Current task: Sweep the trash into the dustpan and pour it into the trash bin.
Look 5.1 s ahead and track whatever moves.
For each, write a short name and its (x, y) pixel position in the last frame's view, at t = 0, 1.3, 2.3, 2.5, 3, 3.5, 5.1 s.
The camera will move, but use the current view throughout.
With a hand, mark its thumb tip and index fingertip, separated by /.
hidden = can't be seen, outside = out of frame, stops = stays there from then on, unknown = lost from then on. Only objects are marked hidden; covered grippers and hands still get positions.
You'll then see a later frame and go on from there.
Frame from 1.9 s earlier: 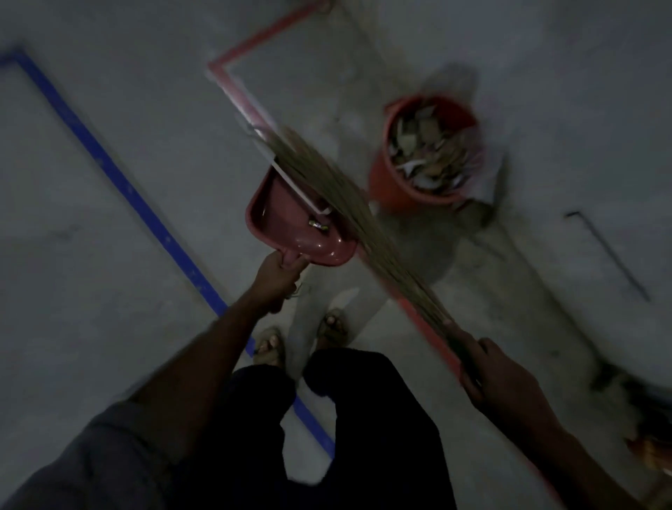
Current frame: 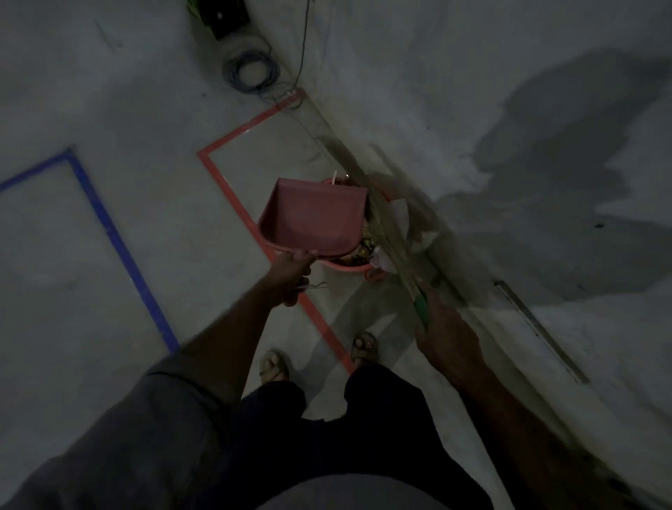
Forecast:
red plastic dustpan: (313, 219) (185, 205) (199, 178) (201, 189) (223, 213) (220, 210) (331, 182)
grass broom with green handle: (407, 279) (320, 237) (263, 226) (267, 220) (274, 237) (259, 263) (359, 301)
left hand: (317, 250)/(309, 266) (192, 242)/(187, 253) (191, 202)/(184, 206) (192, 208)/(184, 211) (215, 223)/(209, 227) (212, 223)/(208, 227) (310, 210)/(309, 208)
right hand: (421, 320)/(429, 284) (321, 275)/(328, 231) (257, 235)/(272, 220) (259, 233)/(276, 217) (270, 254)/(277, 242) (260, 293)/(261, 272) (349, 335)/(371, 299)

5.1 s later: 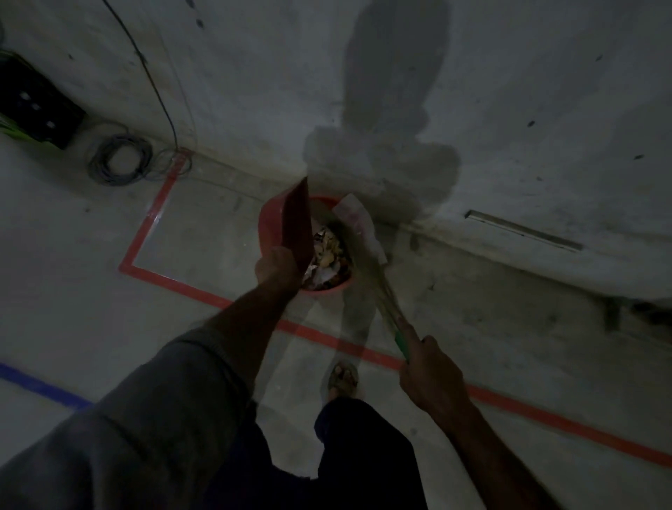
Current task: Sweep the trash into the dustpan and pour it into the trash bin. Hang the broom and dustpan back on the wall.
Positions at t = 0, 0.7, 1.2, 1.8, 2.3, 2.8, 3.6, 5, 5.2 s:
red plastic dustpan: (288, 226) (266, 269) (247, 280) (245, 283) (238, 279) (242, 270) (266, 52) hidden hidden
grass broom with green handle: (395, 321) (400, 305) (345, 307) (340, 299) (370, 339) (359, 326) hidden hidden hidden
long white strip of trash: (286, 235) (286, 235) (286, 235) (290, 234) (264, 229) hidden hidden hidden hidden
translucent plastic bag: (360, 225) (360, 225) (330, 231) (343, 222) (343, 222) (343, 222) (343, 222) hidden hidden
left hand: (287, 264)/(282, 262) (272, 306)/(261, 316) (248, 316)/(239, 328) (247, 317)/(239, 328) (240, 313)/(228, 327) (239, 313)/(233, 317) outside unknown
right hand: (409, 359)/(404, 312) (398, 331)/(405, 296) (341, 333)/(349, 297) (339, 322)/(346, 293) (371, 371)/(374, 324) (358, 338)/(349, 317) unknown

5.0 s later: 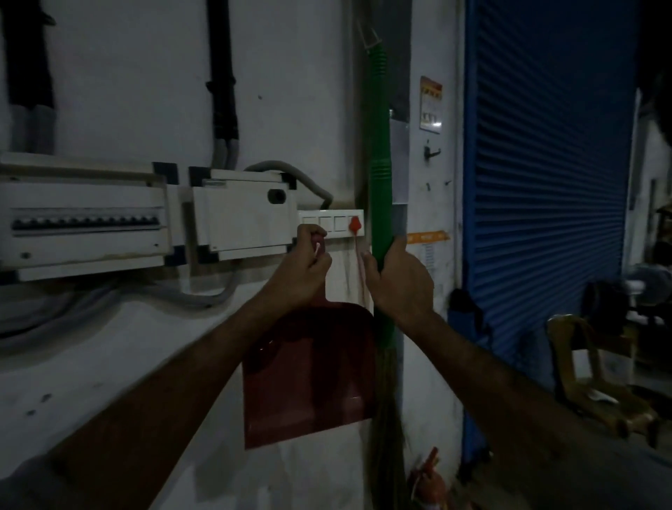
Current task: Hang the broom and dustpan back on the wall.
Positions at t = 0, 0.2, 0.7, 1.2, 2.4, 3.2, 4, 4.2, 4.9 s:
red plastic dustpan: (310, 368) (343, 346) (429, 313) (470, 293) (452, 266) (450, 238) (436, 226) (432, 223) (423, 218)
grass broom with green handle: (384, 300) (405, 288) (470, 264) (506, 266) (472, 241) (462, 224) (454, 212) (456, 210) (450, 211)
left hand: (326, 249)/(326, 234) (364, 233)/(361, 225) (420, 216)/(425, 221) (480, 212)/(477, 215) (456, 202)/(452, 207) (458, 179)/(453, 184) (447, 160)/(443, 169) (446, 159)/(443, 168) (444, 154)/(441, 159)
right hand: (365, 248)/(387, 248) (388, 236)/(410, 238) (466, 224)/(467, 226) (512, 220)/(514, 217) (475, 200)/(472, 197) (462, 180)/(459, 177) (452, 166)/(452, 164) (454, 160)/(451, 158) (446, 160)/(441, 161)

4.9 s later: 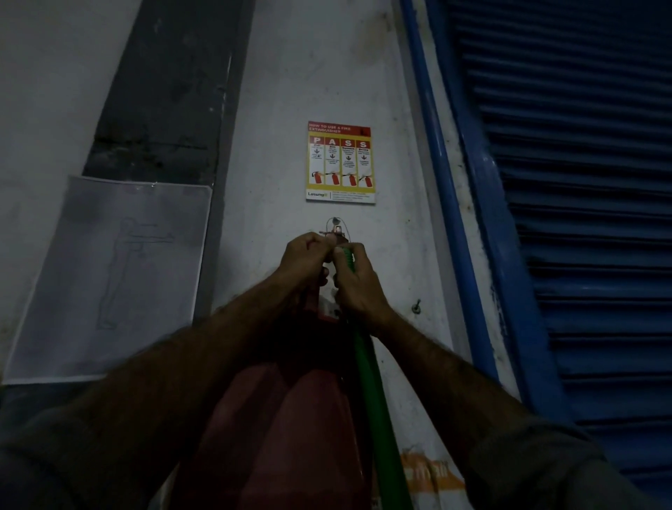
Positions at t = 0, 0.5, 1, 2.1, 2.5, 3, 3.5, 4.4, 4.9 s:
red plastic dustpan: (278, 415) (289, 407) (293, 403) (276, 440) (269, 428) (347, 465) (340, 456) (352, 460) (363, 439)
grass broom with green handle: (373, 394) (352, 391) (354, 389) (347, 452) stops
left hand: (331, 233)/(334, 245) (340, 231)/(343, 240) (335, 232)/(336, 244) (321, 265)/(332, 269) (320, 271)/(332, 272) (343, 281)/(332, 243) (324, 272)/(331, 243) (321, 275)/(353, 235) (334, 242)/(334, 231)
right hand: (336, 246)/(334, 250) (355, 230)/(354, 217) (348, 232)/(344, 230) (307, 279)/(323, 251) (313, 284)/(317, 292) (336, 255)/(334, 250) (330, 259)/(340, 247) (367, 240)/(358, 239) (363, 234)/(359, 227)

